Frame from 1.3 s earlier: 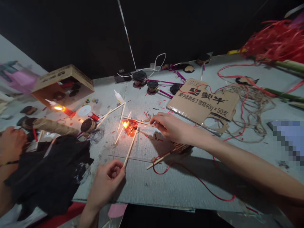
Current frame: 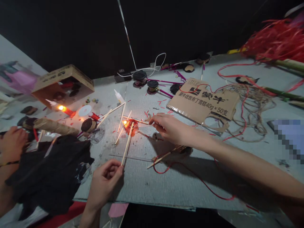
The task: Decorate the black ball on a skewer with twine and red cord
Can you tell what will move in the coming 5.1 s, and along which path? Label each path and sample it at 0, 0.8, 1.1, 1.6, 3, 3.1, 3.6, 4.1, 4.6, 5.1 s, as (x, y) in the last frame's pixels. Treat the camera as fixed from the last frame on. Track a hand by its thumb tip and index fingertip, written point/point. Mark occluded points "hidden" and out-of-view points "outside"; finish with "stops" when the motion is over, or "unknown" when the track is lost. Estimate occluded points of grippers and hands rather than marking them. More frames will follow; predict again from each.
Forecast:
wooden chopstick: (127, 144) (126, 146) (126, 146) (130, 145) (122, 143) (125, 143) (122, 142) (124, 143) (116, 148) (120, 148)
translucent glue stick: (146, 121) (144, 122) (150, 119) (149, 121) (145, 121) (147, 122) (149, 119) (146, 120) (149, 120) (152, 116)
left hand: (126, 168)/(122, 171) (122, 168)/(120, 173) (123, 168)/(120, 172) (127, 165)/(123, 170) (114, 163)/(116, 167) (119, 162)/(119, 167) (114, 163)/(116, 166) (116, 164)/(118, 167) (107, 168)/(109, 171) (113, 172)/(111, 174)
right hand: (156, 126)/(149, 128) (154, 122)/(147, 124) (155, 118)/(150, 120) (156, 120)/(151, 123) (156, 124)/(149, 125) (156, 122)/(150, 124) (156, 119)/(150, 121) (154, 120)/(148, 123) (157, 120)/(151, 122) (157, 116)/(151, 118)

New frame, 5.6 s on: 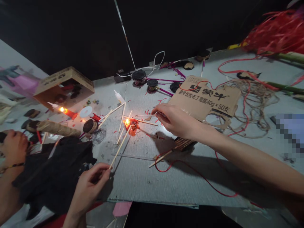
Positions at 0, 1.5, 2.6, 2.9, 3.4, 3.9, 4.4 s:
left hand: (113, 171)/(111, 172) (117, 169)/(119, 167) (110, 177)/(112, 178) (110, 177)/(111, 177) (111, 175)/(111, 178) (105, 174)/(106, 174) (105, 172)/(105, 172)

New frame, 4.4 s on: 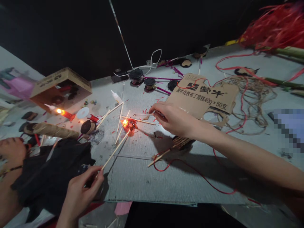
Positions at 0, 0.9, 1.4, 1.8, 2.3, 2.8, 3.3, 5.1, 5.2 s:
wooden chopstick: (116, 150) (109, 146) (99, 143) (105, 142) (113, 141) (108, 146) (122, 145) (101, 131) (108, 130)
translucent glue stick: (149, 114) (144, 120) (145, 118) (144, 119) (145, 119) (145, 119) (146, 118) (148, 119) (148, 119)
left hand: (104, 173)/(104, 173) (97, 170)/(97, 168) (87, 170)/(87, 168) unknown
right hand: (155, 114)/(149, 116) (150, 123)/(145, 127) (153, 117)/(146, 120) (153, 118)/(146, 121) (153, 119)/(146, 122) (152, 118)/(146, 121) (154, 117)/(147, 120) (156, 118)/(149, 120) (156, 119)/(149, 121)

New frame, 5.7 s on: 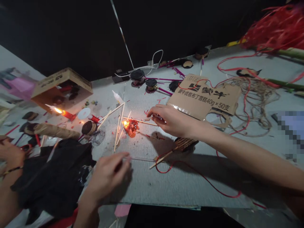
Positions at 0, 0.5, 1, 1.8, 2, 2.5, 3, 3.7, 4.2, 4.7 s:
translucent glue stick: (147, 119) (141, 118) (141, 118) (140, 119) (138, 119) (138, 120) (138, 119) (176, 113) (193, 128) (186, 136)
twine-wrapped black ball on a skewer: (186, 144) (186, 144) (186, 144) (186, 142) (186, 142) (183, 140) (183, 140) (183, 139) (179, 136) (172, 131)
left hand: (129, 160)/(131, 158) (187, 202)/(181, 200) (189, 204)/(180, 199) (164, 159)/(160, 158) (162, 157)/(160, 159) (162, 158)/(162, 159) (158, 154)/(162, 153) (158, 151)/(162, 153) (155, 147)/(157, 149) (151, 143)/(152, 146)
right hand: (154, 118)/(147, 120) (147, 114)/(141, 118) (145, 114)/(139, 118) (145, 116)/(140, 119) (143, 118)/(138, 121) (143, 117)/(139, 121) (144, 117)/(138, 120) (188, 114)/(184, 116) (203, 130)/(200, 130) (200, 140)/(194, 140)

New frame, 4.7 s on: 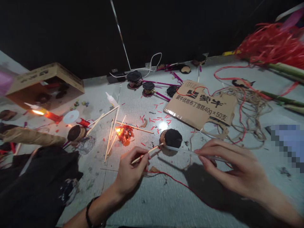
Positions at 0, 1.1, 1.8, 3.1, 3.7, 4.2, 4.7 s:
translucent glue stick: (186, 151) (186, 158) (185, 161) (187, 155) (189, 155) (190, 161) (267, 115)
left hand: (148, 154)/(149, 158) (149, 163)/(155, 165) (150, 163)/(155, 164) (148, 161)/(154, 162) (150, 164)/(156, 165) (149, 163)/(155, 163) (150, 163)/(154, 165)
right hand: (202, 156)/(197, 156) (200, 163)/(195, 162) (196, 165)/(189, 165) (200, 160)/(195, 159) (202, 160)/(198, 160) (205, 167)/(199, 168) (269, 132)/(251, 118)

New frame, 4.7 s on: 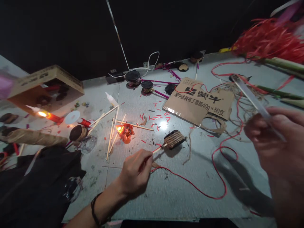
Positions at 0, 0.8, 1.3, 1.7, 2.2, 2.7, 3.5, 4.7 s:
translucent glue stick: (257, 106) (170, 125) (170, 126) (170, 126) (170, 126) (170, 126) (170, 126) hidden
twine-wrapped black ball on a skewer: (174, 140) (173, 139) (175, 143) (176, 144) (177, 143) (172, 136) (169, 133) (166, 130)
red cord: (204, 196) (204, 196) (204, 196) (223, 184) (224, 185) (223, 181) (215, 162) (217, 172)
left hand: (150, 158)/(154, 161) (153, 164)/(158, 166) (153, 166)/(158, 166) (159, 171)/(164, 170) (162, 171)/(162, 159) (156, 164)/(156, 162) (156, 162)/(154, 162) (154, 160)/(155, 162)
right hand: (261, 123)/(244, 111) (179, 126)/(177, 125) (185, 143)/(181, 142) (154, 190)/(158, 185) (168, 178)/(164, 185) (172, 176)/(166, 178) (183, 165)/(177, 166) (175, 161)/(170, 167)

